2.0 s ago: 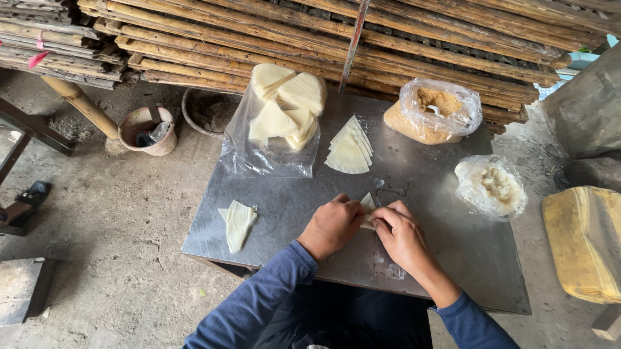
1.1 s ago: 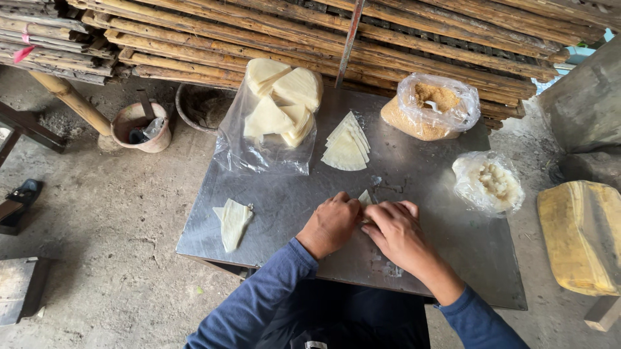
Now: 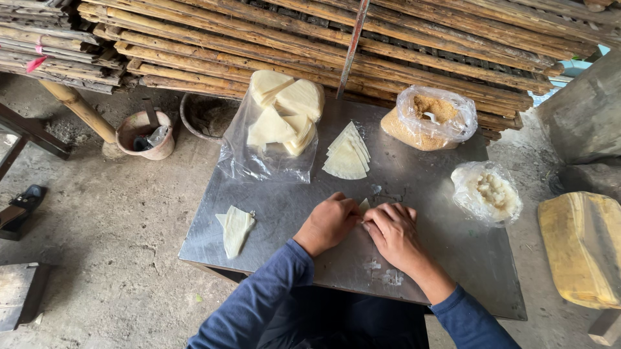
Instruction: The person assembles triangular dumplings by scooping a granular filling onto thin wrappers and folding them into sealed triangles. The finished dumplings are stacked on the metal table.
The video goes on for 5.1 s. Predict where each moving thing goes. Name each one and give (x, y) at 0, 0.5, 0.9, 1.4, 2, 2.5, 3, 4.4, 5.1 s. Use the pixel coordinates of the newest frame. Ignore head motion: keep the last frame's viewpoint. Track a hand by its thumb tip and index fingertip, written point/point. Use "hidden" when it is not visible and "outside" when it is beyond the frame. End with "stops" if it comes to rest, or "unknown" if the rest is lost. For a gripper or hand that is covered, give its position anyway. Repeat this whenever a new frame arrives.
triangular dough wrapper: (364, 211) (364, 210) (368, 212) (365, 219) (360, 219) (367, 204) (369, 244) hidden hidden
triangular dough wrapper: hidden hidden hidden hidden hidden hidden hidden (347, 148) (381, 172)
left hand: (360, 217)/(358, 210) (360, 213)/(357, 209) (360, 212)/(358, 205) (359, 218)/(359, 212) (344, 194)/(343, 185) (339, 189)/(334, 188) (338, 186)/(328, 184) (341, 163)/(335, 154) (342, 170)/(339, 168)
right hand: (366, 224)/(367, 218) (365, 220)/(366, 213) (371, 212)/(369, 203) (375, 230)/(370, 218) (381, 243)/(367, 214) (387, 214)/(368, 192) (377, 254)/(379, 249) (347, 169)/(348, 160) (391, 184)/(388, 173)

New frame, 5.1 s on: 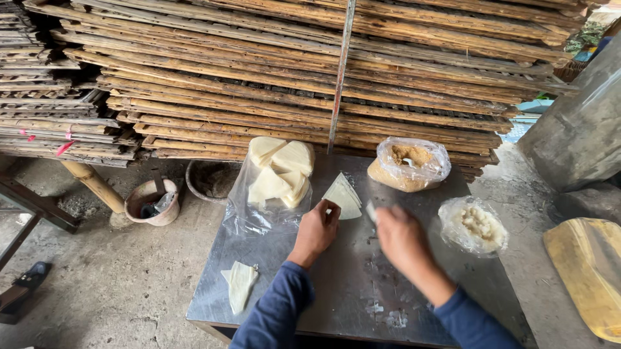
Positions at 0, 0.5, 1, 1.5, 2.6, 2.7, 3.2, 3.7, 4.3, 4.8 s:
triangular dough wrapper: (372, 211) (356, 247) (359, 260) stops
white plastic spoon: (408, 162) (408, 162) (410, 159) (421, 160) (379, 250) (378, 257) (369, 262) (425, 160) (413, 163) (413, 163)
left hand: (337, 213)/(334, 212) (350, 249)/(342, 238) (348, 260)/(342, 246) (349, 261)/(344, 249) (343, 258)/(339, 246) (343, 258)/(338, 247) (342, 253)/(337, 247) (342, 247)/(343, 246) (349, 261)/(348, 252) (350, 264)/(349, 251)
right hand: (382, 222)/(379, 212) (351, 274)/(350, 255) (413, 170)/(414, 169) (432, 161)/(432, 158) (411, 253)/(406, 249) (407, 260)/(403, 254) (398, 280)/(392, 267) (447, 174)/(441, 168) (381, 283)/(379, 270) (377, 275)/(371, 265)

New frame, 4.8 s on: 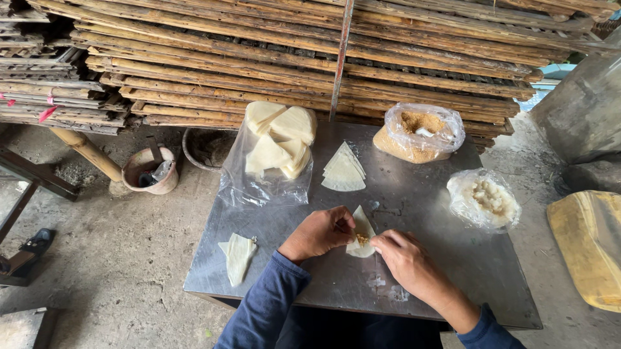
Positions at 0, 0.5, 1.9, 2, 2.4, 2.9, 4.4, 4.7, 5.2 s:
triangular dough wrapper: (361, 236) (360, 237) (359, 232) (359, 231) (358, 229) (358, 226) (357, 221) stops
left hand: (352, 239)/(352, 226) (352, 236)/(351, 226) (352, 238)/(358, 231) (353, 239)/(359, 232) (353, 256)/(358, 232) (353, 247)/(357, 230) (357, 234)/(355, 229) (356, 233)/(353, 229) (356, 223)/(353, 222)
right hand: (381, 251)/(374, 241) (372, 242)/(373, 234) (367, 245)/(362, 235) (366, 252)/(362, 237) (369, 247)/(362, 235) (367, 245)/(362, 234) (363, 232)/(363, 230) (360, 237)/(362, 231) (358, 235)/(361, 227)

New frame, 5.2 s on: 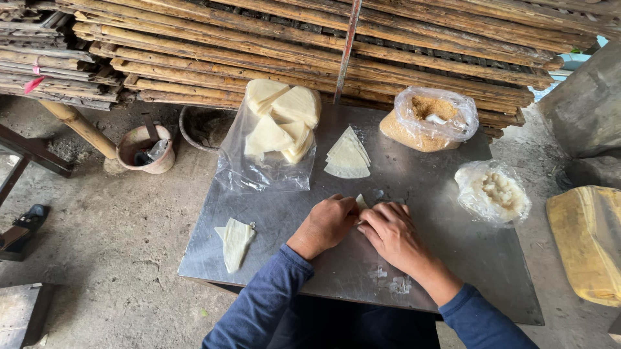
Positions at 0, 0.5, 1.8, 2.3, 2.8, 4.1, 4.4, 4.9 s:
left hand: (358, 214)/(355, 213) (355, 212)/(351, 206) (356, 203)/(353, 199) (349, 198)/(349, 194) (335, 184)/(335, 171) (327, 177)/(327, 167) (332, 178)/(326, 176) (336, 171)/(328, 170)
right hand: (360, 226)/(363, 217) (361, 220)/(363, 213) (365, 210)/(367, 205) (373, 211)/(361, 199) (381, 222)/(365, 195) (352, 176)/(357, 170) (391, 341)/(389, 332) (358, 283)/(361, 275)

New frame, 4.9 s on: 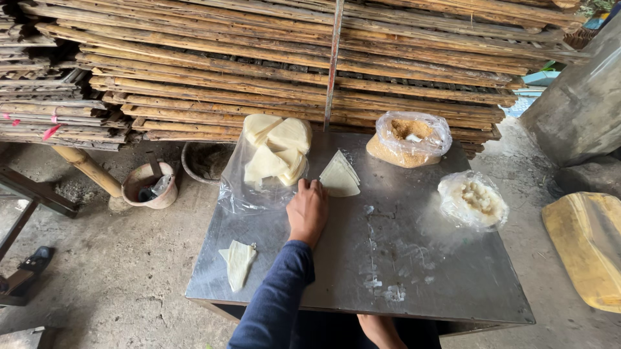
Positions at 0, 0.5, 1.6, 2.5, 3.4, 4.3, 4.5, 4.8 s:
triangular dough wrapper: (338, 177) (341, 181) (351, 254) (367, 216) (359, 252) stops
left hand: (325, 189)/(318, 189) (329, 181)/(319, 181) (332, 256)/(327, 251) (352, 218)/(347, 214) (336, 260)/(331, 255) stops
right hand: (356, 299)/(358, 290) (356, 338)/(352, 323) (386, 274)/(387, 253) (383, 220)/(384, 214) (427, 172)/(440, 151) (427, 151)/(424, 130) (500, 170)/(511, 144) (483, 241)/(499, 222)

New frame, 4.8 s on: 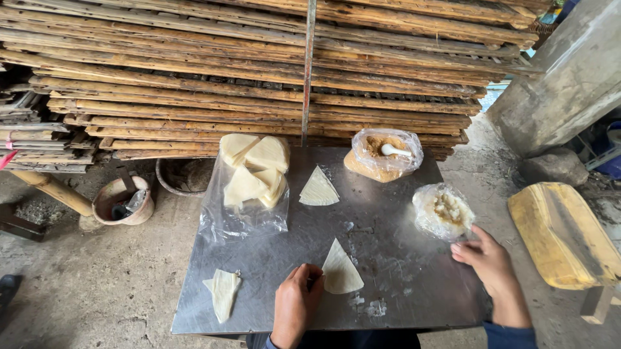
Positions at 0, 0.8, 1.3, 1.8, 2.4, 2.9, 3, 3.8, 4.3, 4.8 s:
white plastic spoon: (395, 151) (395, 151) (394, 153) (395, 154) (408, 151) (361, 259) (357, 268) (363, 252) (387, 153) (391, 157)
plastic bag of white paste: (443, 211) (426, 195) stops
right hand: (457, 244)/(471, 225) (440, 233)/(460, 215) (409, 163)/(400, 151) (408, 157)/(407, 156) (427, 158)/(425, 157) (391, 260)/(385, 258) (386, 268)/(382, 266) (393, 265)/(394, 256) (409, 161)/(396, 146) (367, 288)/(367, 275)

